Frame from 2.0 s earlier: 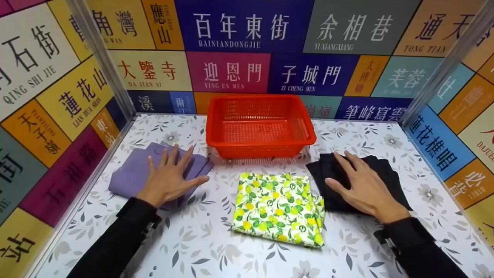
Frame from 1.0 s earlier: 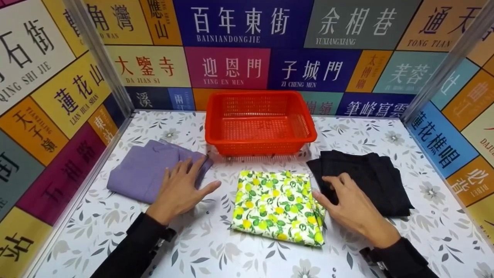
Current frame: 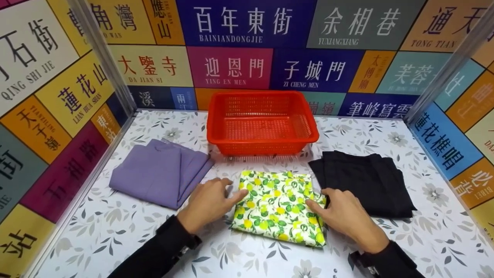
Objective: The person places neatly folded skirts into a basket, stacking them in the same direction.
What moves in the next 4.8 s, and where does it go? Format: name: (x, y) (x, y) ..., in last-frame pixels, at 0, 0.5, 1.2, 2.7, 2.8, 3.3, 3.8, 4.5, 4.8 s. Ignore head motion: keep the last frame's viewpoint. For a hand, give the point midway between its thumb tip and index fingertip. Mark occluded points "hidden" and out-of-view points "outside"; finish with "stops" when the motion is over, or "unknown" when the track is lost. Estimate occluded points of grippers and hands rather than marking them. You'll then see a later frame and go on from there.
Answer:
lemon print folded skirt: (279, 207) (278, 207) (279, 200) (276, 198) (276, 196) (276, 193) (276, 189) (277, 177) (277, 170)
left hand: (245, 186) (251, 187) (257, 184) (257, 181) (257, 180) (257, 175) (256, 172) (253, 159) (253, 152)
right hand: (317, 193) (311, 188) (305, 177) (298, 181) (298, 180) (300, 176) (302, 171) (303, 160) (304, 154)

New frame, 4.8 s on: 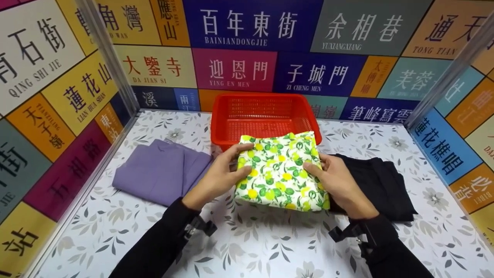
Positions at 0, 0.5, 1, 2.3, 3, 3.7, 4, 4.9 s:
lemon print folded skirt: (281, 172) (279, 162) (277, 151) (269, 124) (267, 117) (263, 122) (263, 129) (266, 129)
left hand: (258, 153) (256, 144) (256, 134) (248, 113) (250, 110) (247, 120) (247, 121) (258, 129)
right hand: (307, 157) (305, 147) (303, 136) (298, 112) (296, 103) (289, 116) (295, 122) (292, 123)

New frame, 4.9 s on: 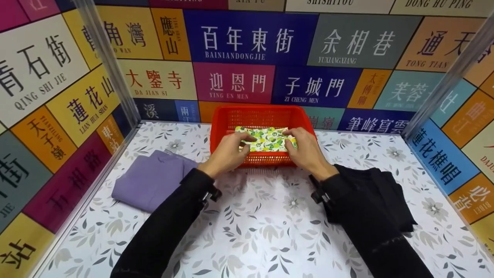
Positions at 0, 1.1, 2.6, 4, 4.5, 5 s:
black folded skirt: (373, 195) (373, 195) (355, 195) (325, 198) (318, 198) (310, 195)
left hand: (257, 140) (275, 178) (320, 181) (304, 184) (291, 180) (275, 180)
right hand: (290, 134) (338, 155) (381, 173) (350, 176) (347, 174) (339, 183)

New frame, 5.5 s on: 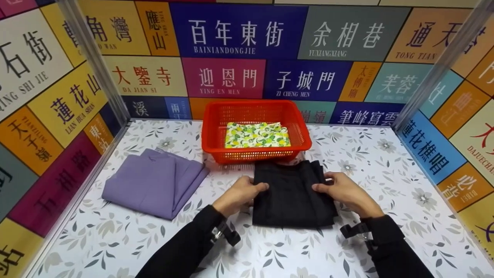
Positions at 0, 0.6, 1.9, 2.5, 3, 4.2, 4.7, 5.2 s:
black folded skirt: (293, 194) (281, 198) (269, 202) (270, 199) (269, 192) (273, 176) (268, 157) (264, 146)
left hand: (269, 183) (258, 186) (257, 195) (251, 186) (247, 170) (253, 158) (249, 142) (247, 129)
right hand: (321, 178) (306, 183) (294, 188) (297, 184) (300, 171) (302, 159) (298, 140) (293, 128)

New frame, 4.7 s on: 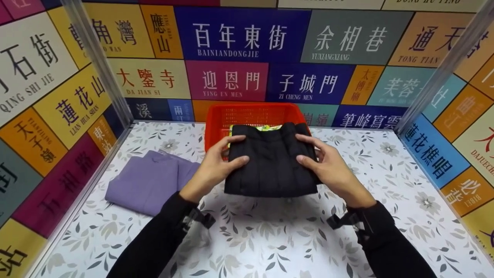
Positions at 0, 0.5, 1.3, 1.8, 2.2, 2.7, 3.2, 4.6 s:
black folded skirt: (271, 160) (267, 148) (262, 132) (259, 126) (258, 125) (258, 133) (257, 135) (254, 136)
left hand: (252, 144) (250, 132) (248, 118) (244, 115) (241, 117) (239, 124) (241, 126) (218, 143)
right hand: (301, 143) (296, 130) (290, 115) (287, 114) (285, 115) (287, 124) (289, 129) (291, 149)

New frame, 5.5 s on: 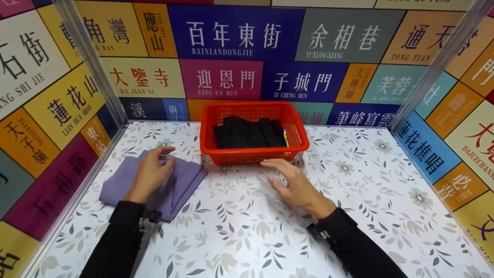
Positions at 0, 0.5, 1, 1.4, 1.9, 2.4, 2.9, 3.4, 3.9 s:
purple folded skirt: (153, 185) (153, 185) (155, 183) (166, 185) (180, 188) (201, 195) (226, 202) (243, 203) (259, 203)
left hand: (180, 150) (163, 155) (144, 161) (145, 163) (159, 165) (182, 169) (205, 176) (218, 182) (232, 193)
right hand: (270, 167) (253, 176) (244, 180) (230, 184) (216, 184) (225, 179) (248, 176) (273, 178) (292, 182)

